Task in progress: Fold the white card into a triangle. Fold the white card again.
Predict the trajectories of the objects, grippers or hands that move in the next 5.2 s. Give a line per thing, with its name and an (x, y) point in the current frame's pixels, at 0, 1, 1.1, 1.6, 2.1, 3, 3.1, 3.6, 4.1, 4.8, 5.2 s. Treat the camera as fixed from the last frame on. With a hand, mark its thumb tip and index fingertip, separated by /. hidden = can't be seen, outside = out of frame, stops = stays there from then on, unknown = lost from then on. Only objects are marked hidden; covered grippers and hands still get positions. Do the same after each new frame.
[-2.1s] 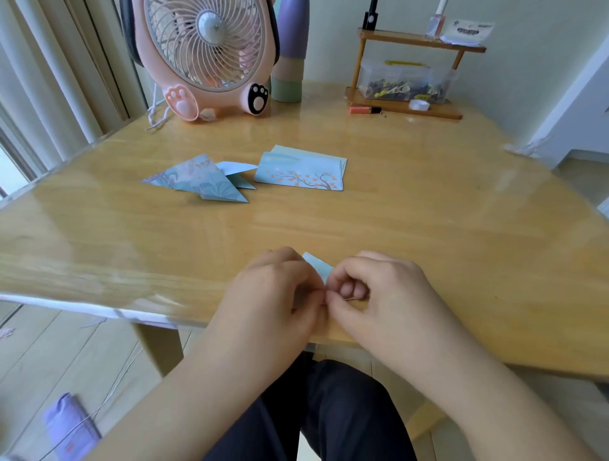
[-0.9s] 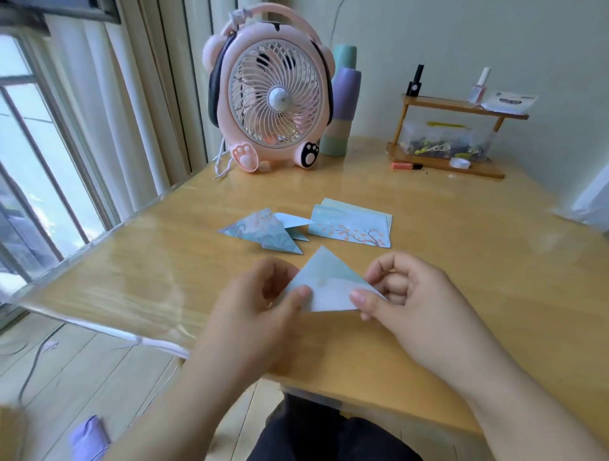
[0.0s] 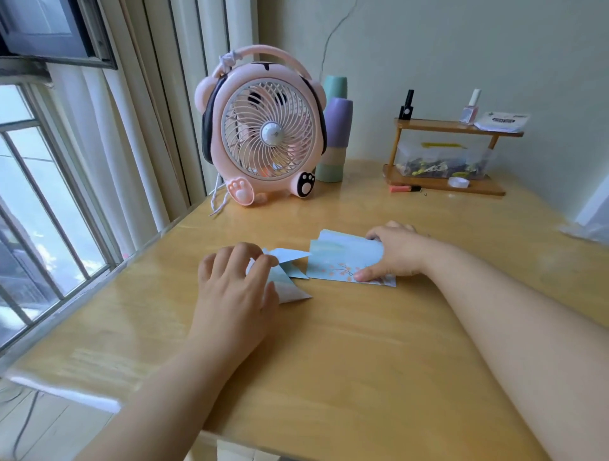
white and light blue card with tree print: (347, 260) (401, 267) (394, 265) (403, 257) (390, 285) (390, 312) (391, 312) (391, 309) (384, 311) stops
periwinkle blue rectangular card: hidden hidden (404, 304) (381, 265) stops
left hand: (264, 284)/(268, 263) (399, 293)/(416, 250) (402, 291)/(411, 269) (407, 294)/(378, 290) (383, 293)/(361, 240) (407, 299)/(397, 279) (395, 298)/(396, 278) (392, 297)/(395, 278) (390, 295)/(395, 278) (398, 298)/(390, 275) (398, 297)/(392, 277)
right hand: (353, 276)/(365, 237) (430, 259)/(434, 226) (451, 253)/(447, 227) (466, 276)/(437, 281) (444, 279)/(453, 280) (442, 280)/(424, 292) (446, 279)/(427, 290) (449, 278)/(433, 286) (443, 264)/(426, 276) (440, 286)/(433, 299) (442, 279)/(437, 290)

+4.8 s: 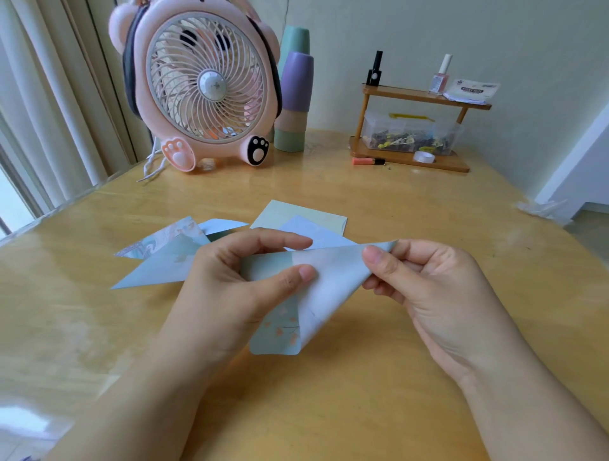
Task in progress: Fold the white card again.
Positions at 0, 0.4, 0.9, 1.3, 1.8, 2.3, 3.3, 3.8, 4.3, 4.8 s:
left hand: (318, 273)/(315, 244) (318, 272)/(317, 247) (318, 271)/(316, 249) (316, 271)/(312, 246) (321, 272)/(311, 243) (319, 272)/(312, 248) (311, 267)/(310, 237) stops
right hand: (371, 258)/(364, 274) (376, 250)/(371, 263) (384, 239)/(368, 254) (358, 246)/(367, 267) (374, 254)/(369, 269) (378, 243)/(362, 259) (367, 259)/(368, 276) (368, 257)/(373, 266) (374, 239)/(369, 260) (368, 257)/(370, 272)

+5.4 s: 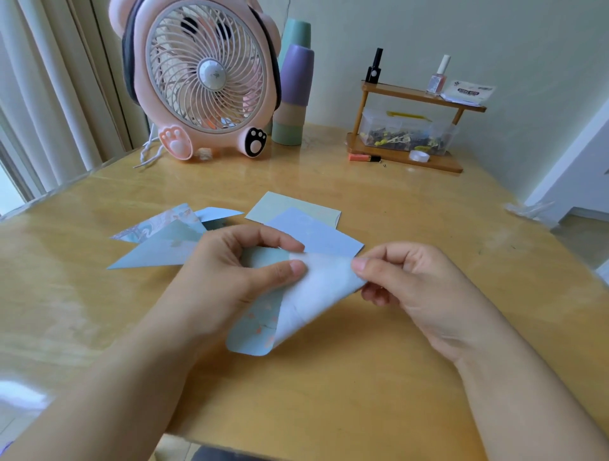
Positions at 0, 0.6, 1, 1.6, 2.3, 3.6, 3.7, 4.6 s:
white and light blue card with tree print: (292, 292) (302, 353) (303, 376) (306, 339) (307, 349) (312, 347) (312, 347) (316, 343)
left hand: (312, 273)/(306, 253) (339, 323)/(342, 293) (344, 352)/(345, 334) (306, 379)/(312, 362) (296, 363)/(311, 357) (293, 371)/(314, 345) (293, 368)/(314, 346) (309, 381)/(303, 384)
right hand: (342, 269)/(350, 281) (332, 320)/(335, 330) (329, 349)/(337, 360) (318, 331)/(333, 323) (379, 394)/(327, 370) (330, 366)/(340, 378) (326, 361)/(335, 375) (349, 364)/(351, 374)

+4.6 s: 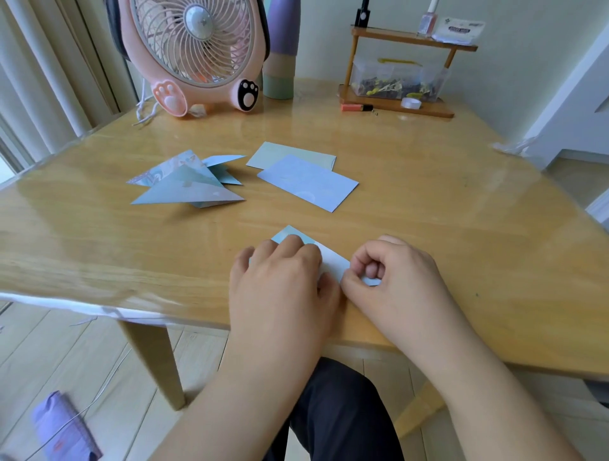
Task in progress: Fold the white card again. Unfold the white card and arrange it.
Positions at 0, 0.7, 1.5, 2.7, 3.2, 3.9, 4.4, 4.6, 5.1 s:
white and light blue card with tree print: (320, 257) (302, 264) (301, 264) (306, 264) (309, 262) (309, 253) (365, 244) (362, 227) (322, 185)
left hand: (316, 286)/(311, 289) (273, 281)/(276, 289) (267, 281)/(286, 278) (265, 278)/(282, 271) (305, 290)/(293, 281) (276, 283)/(282, 292) (298, 264)/(301, 171) (334, 231)/(349, 199) (308, 188)/(319, 165)
right hand: (349, 271)/(351, 278) (349, 273)/(352, 280) (357, 279)/(360, 288) (370, 269)/(378, 270) (346, 264)/(345, 251) (343, 281)/(328, 256) (377, 249)/(370, 231) (361, 222)/(353, 206) (357, 221)/(355, 187)

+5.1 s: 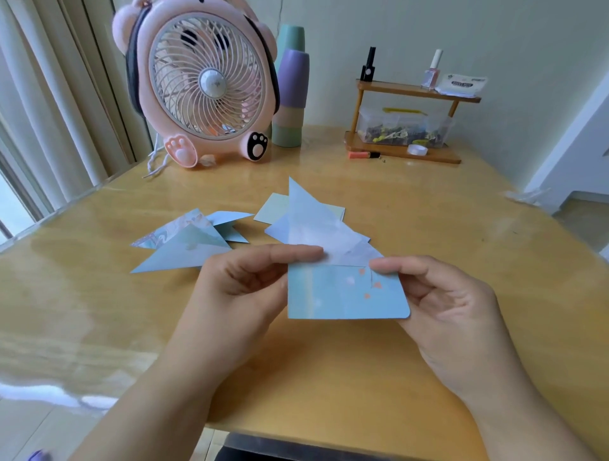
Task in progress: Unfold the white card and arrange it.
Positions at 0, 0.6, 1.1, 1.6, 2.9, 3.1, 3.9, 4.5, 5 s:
white and light blue card with tree print: (335, 266) (338, 241) (346, 239) (359, 259) (358, 272) (354, 265) (338, 298) (325, 368) (322, 361)
left hand: (320, 270)/(333, 248) (338, 275)/(338, 265) (327, 267)/(298, 258) (336, 283)/(334, 269) (358, 308)/(348, 303) (356, 301)/(346, 304) (324, 300)/(336, 298) (309, 354)/(310, 361) (305, 364)/(304, 355)
right hand: (373, 301)/(372, 270) (380, 280)/(379, 270) (386, 271)/(405, 271) (372, 271)/(366, 264) (371, 279)/(364, 280) (361, 292)/(358, 277) (377, 301)/(383, 297) (325, 324)/(334, 334) (343, 328)/(344, 338)

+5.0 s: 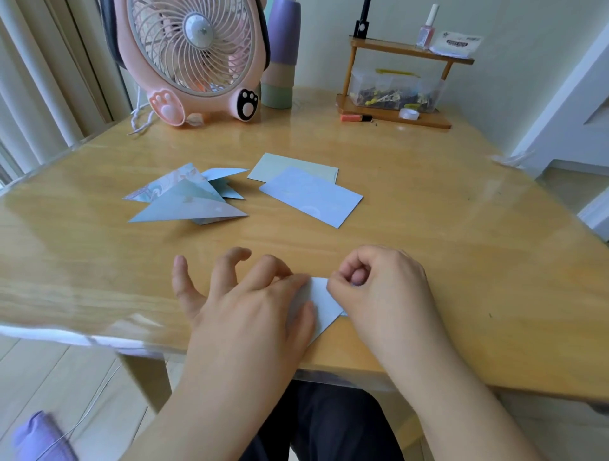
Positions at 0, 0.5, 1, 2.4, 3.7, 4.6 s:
white and light blue card with tree print: (320, 302) (326, 299) (325, 299) (321, 301) (326, 280) (327, 217)
left hand: (305, 303)/(303, 299) (304, 303)/(296, 294) (308, 307)/(295, 289) (348, 342)/(309, 275) (306, 281)/(319, 266) (314, 223)/(310, 237)
right hand: (340, 273)/(340, 282) (370, 274)/(372, 285) (377, 274)/(379, 283) (359, 286)/(354, 270) (358, 274)/(347, 277) (371, 226)/(356, 242)

